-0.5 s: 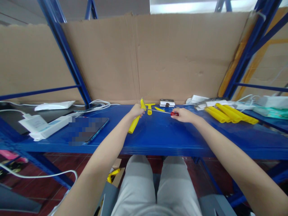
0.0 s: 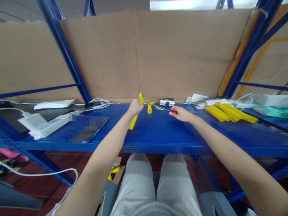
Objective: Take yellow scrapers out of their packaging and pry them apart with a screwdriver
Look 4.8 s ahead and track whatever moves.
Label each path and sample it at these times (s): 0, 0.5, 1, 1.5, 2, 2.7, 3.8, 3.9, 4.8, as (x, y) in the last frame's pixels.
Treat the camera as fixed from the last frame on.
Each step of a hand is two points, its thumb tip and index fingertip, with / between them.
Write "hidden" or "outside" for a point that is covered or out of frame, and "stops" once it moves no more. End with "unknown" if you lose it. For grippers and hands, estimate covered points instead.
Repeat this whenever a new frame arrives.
left hand: (142, 106)/(144, 106) (142, 105)/(145, 106) (146, 104)/(147, 101) (146, 97)/(146, 100) (147, 100)/(146, 98) (146, 98)/(148, 98) (148, 97)/(149, 98) (148, 96)/(149, 97) (149, 97)/(150, 100)

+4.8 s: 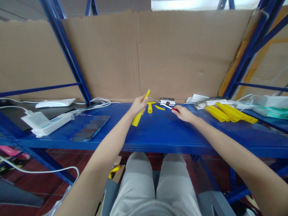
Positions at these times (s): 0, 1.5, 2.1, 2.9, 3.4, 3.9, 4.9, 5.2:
yellow plastic scraper: (141, 109) (142, 109) (142, 111) (142, 110) (142, 111) (141, 113) (145, 117) (146, 118)
red-handled screwdriver: (167, 107) (168, 108) (169, 108) (169, 108) (169, 110) (170, 111) (169, 116) (170, 115)
left hand: (150, 96)/(151, 100) (150, 99)/(151, 97) (152, 99)/(152, 98) (150, 99)/(151, 96) (150, 101)/(150, 105) (149, 104)/(148, 108) (154, 107)/(153, 112) (156, 108)/(154, 112)
right hand: (172, 110)/(172, 112) (171, 112)/(173, 112) (172, 113)/(174, 111) (170, 111)/(174, 114) (171, 114)/(175, 112) (173, 115)/(176, 114) (172, 117)/(173, 117) (167, 114)/(166, 114)

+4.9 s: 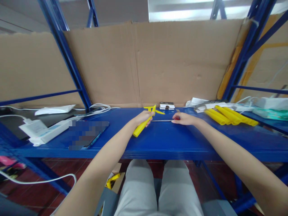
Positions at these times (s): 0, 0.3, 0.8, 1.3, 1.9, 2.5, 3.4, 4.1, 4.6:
left hand: (154, 112)/(153, 116) (156, 113)/(154, 117) (156, 112)/(155, 117) (158, 112)/(156, 117) (159, 112)/(156, 118) (151, 109)/(153, 112) (154, 109)/(155, 112) (152, 109)/(155, 109) (151, 105)/(153, 108)
right hand: (172, 121)/(173, 121) (166, 118)/(166, 118) (157, 115)/(157, 116) (158, 114)/(159, 115) (160, 115)/(160, 115) (164, 112)/(163, 114) (174, 111)/(173, 112) (175, 109)/(174, 110) (168, 98)/(159, 102)

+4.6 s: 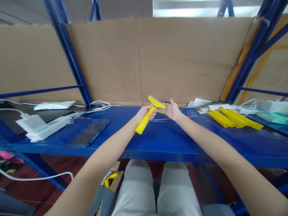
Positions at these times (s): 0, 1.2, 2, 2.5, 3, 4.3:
yellow plastic scraper: (148, 116) (140, 111) (142, 113) (144, 114) (145, 115) (146, 118)
left hand: (153, 104)/(155, 107) (137, 103)/(141, 100) (140, 104)/(144, 102) (141, 104)/(146, 102) (145, 103)/(149, 105) (154, 106)/(154, 101)
right hand: (170, 98)/(161, 102) (158, 125)/(159, 125) (165, 109)/(166, 111) (165, 112)/(165, 112) unknown

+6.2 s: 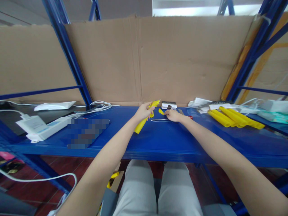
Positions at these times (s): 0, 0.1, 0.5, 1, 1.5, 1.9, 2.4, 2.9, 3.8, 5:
red-handled screwdriver: (170, 119) (170, 119) (170, 119) (170, 119) (172, 119) (174, 119) (176, 110) (175, 112) stops
left hand: (154, 107)/(153, 102) (155, 107)/(153, 102) (155, 107)/(153, 102) (154, 109)/(152, 102) (153, 116)/(155, 110) (153, 115)/(156, 110) (148, 108)/(149, 105) (149, 111)/(150, 108) stops

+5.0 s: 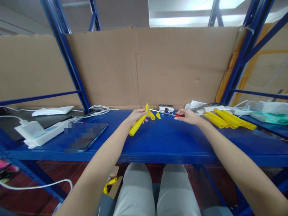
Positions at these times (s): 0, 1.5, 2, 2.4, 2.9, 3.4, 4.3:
left hand: (147, 112)/(149, 110) (147, 108)/(147, 103) stops
right hand: (173, 118)/(177, 117) (176, 112)/(178, 109) (172, 114)/(173, 115) (172, 115)/(174, 114) (173, 115)/(175, 112) (172, 115)/(174, 114) (173, 115)/(174, 116)

